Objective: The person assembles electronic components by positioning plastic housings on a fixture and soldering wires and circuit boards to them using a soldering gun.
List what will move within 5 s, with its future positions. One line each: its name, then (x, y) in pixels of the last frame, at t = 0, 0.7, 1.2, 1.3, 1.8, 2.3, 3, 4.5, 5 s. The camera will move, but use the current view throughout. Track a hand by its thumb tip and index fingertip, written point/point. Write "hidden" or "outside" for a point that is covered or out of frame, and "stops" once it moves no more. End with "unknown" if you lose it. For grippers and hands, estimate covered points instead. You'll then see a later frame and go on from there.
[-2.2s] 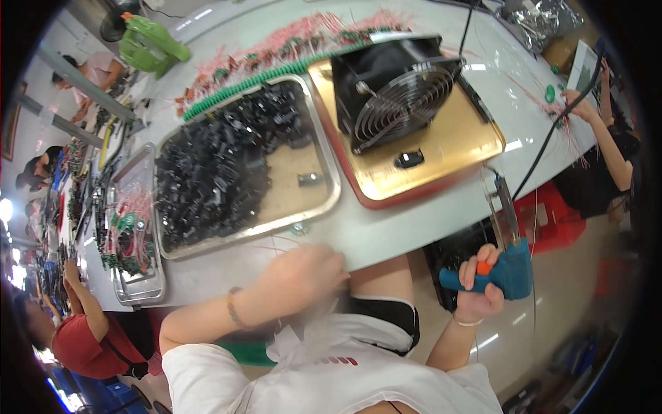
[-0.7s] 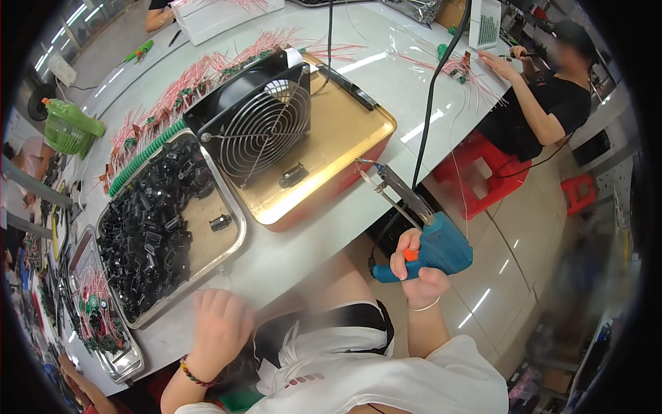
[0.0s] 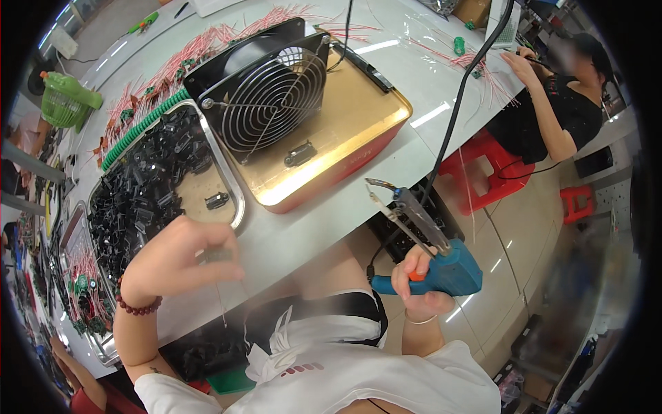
blue soldering gun: (447, 263) (433, 260) (431, 252) (431, 251) (431, 245) (430, 242) (422, 235) stops
small green circuit board with wires: (215, 264) (243, 192) (260, 186) (261, 183) (261, 184) hidden hidden hidden hidden
left hand: (240, 272)/(228, 266) (261, 195)/(258, 194) (267, 193)/(268, 190) (267, 190)/(268, 188) (274, 187)/(270, 182) (279, 166)/(277, 165) (284, 167)/(274, 171) (281, 166)/(282, 160) (279, 167)/(279, 161)
right hand: (427, 301)/(421, 268) (411, 280)/(405, 255) (408, 270)/(402, 246) (408, 269)/(403, 243) (406, 268)/(401, 236) (404, 264)/(400, 233) (396, 256)/(396, 236) (397, 269)/(398, 230) (398, 265)/(399, 229)

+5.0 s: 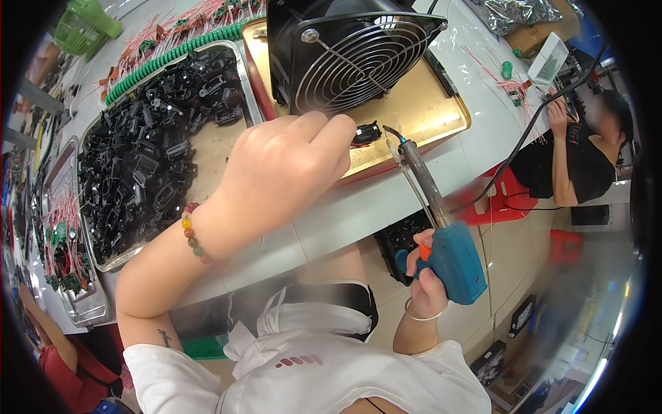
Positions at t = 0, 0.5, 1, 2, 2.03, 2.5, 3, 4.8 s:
left hand: (331, 142)/(335, 136) (328, 154)/(347, 139) (321, 162)/(341, 147) (315, 160)/(311, 154) (315, 160)/(311, 154) (319, 150)/(327, 143) stops
right hand: (422, 273)/(427, 236) (428, 276)/(433, 236) (425, 269)/(423, 245) (413, 260)/(418, 251) (413, 259)/(418, 252) (415, 254)/(420, 252) (412, 263)/(420, 252) (431, 277)/(435, 235)

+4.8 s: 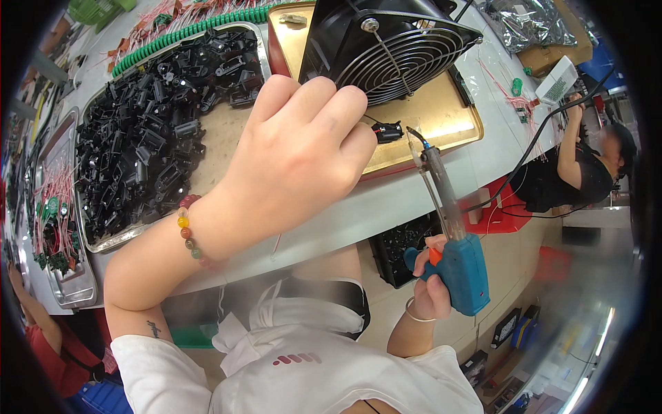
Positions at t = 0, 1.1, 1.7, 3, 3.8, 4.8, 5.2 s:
blue soldering gun: (460, 261) (467, 267) (473, 251) (471, 269) (474, 271) (466, 273) (468, 274)
black plastic housing: (386, 131) (396, 142) hidden hidden hidden hidden hidden
black plastic housing: hidden hidden (271, 133) (254, 133) (346, 138) stops
black plastic housing: hidden hidden hidden hidden hidden (244, 139) (385, 149)
left hand: (338, 146)/(349, 138) (358, 162)/(357, 133) unknown
right hand: (434, 279)/(439, 238) (439, 282)/(450, 245) (449, 266)/(459, 228) (444, 281)/(452, 251) stops

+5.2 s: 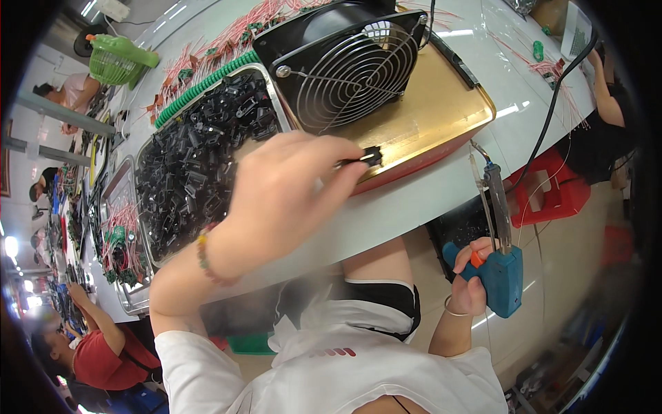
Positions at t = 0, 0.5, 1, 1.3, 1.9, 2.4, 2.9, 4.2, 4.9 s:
black plastic housing: (367, 157) (386, 132) (383, 135) (377, 143) stops
small green circuit board with wires: hidden hidden hidden hidden (159, 116) (210, 229) (254, 201) (276, 196) (296, 173)
left hand: (350, 168)/(350, 153) (368, 146)/(375, 129) (368, 152)/(373, 137) (329, 202)/(350, 180) (157, 123)/(160, 118) (211, 219)/(208, 218) (274, 203)/(264, 193) (278, 207)/(270, 196) (309, 173)/(308, 174)

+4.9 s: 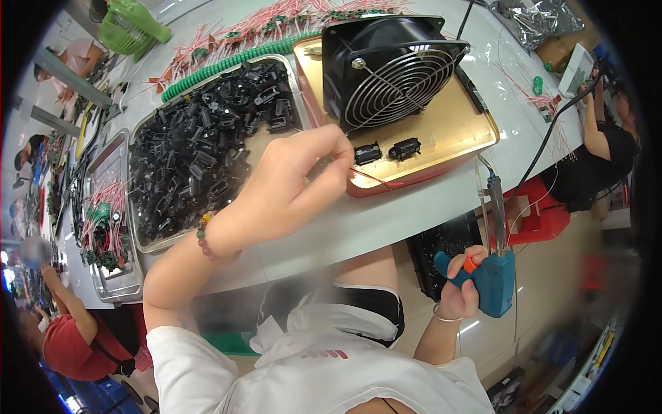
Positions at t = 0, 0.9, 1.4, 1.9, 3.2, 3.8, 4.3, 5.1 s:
blue soldering gun: (495, 273) (469, 273) (464, 274) (459, 273) (457, 273) (452, 269) (464, 272) (464, 273)
small green circuit board with wires: (323, 166) (313, 150) (312, 154) (312, 153) (317, 154) (317, 153) (318, 153) (320, 145)
left hand: (337, 167)/(334, 169) (332, 151)/(328, 156) (326, 161)/(327, 159) (335, 150)/(329, 151) (342, 148)/(329, 158) (345, 148)/(332, 156) (348, 149)/(333, 156) (328, 185)/(339, 169)
right hand: (466, 284)/(478, 254) (437, 290)/(445, 253) (432, 288)/(437, 254) (425, 277)/(428, 264) (417, 276)/(421, 269) (414, 278)/(424, 257) (426, 293)/(435, 252) (428, 280)/(436, 260)

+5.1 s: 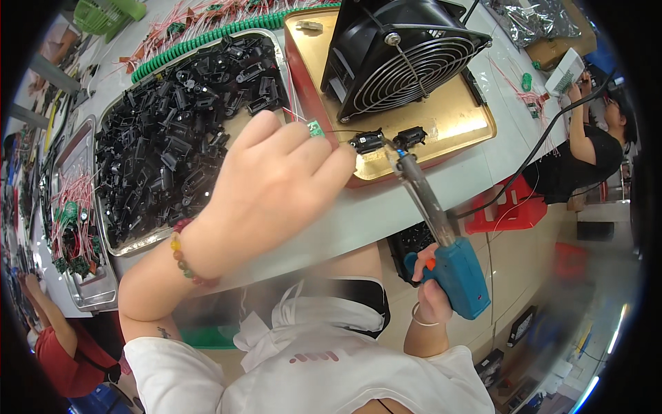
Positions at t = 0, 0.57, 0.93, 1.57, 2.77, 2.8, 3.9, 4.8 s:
small green circuit board with wires: (314, 129) (313, 126) (313, 118) (317, 118) (320, 114) (320, 114) (322, 110) (313, 138)
left hand: (323, 175)/(336, 157) (321, 167)/(333, 155) (323, 150)/(333, 140) (328, 150)/(336, 143) (330, 149)/(337, 142) (330, 149)/(337, 142) (330, 145)/(337, 137) (312, 150)/(295, 128)
right hand: (423, 273)/(429, 252) (413, 275)/(420, 260) (412, 272)/(416, 259) (432, 276)/(433, 242) (429, 284)/(439, 241) (430, 284)/(440, 241) (427, 259)/(433, 247) (433, 282)/(444, 239)

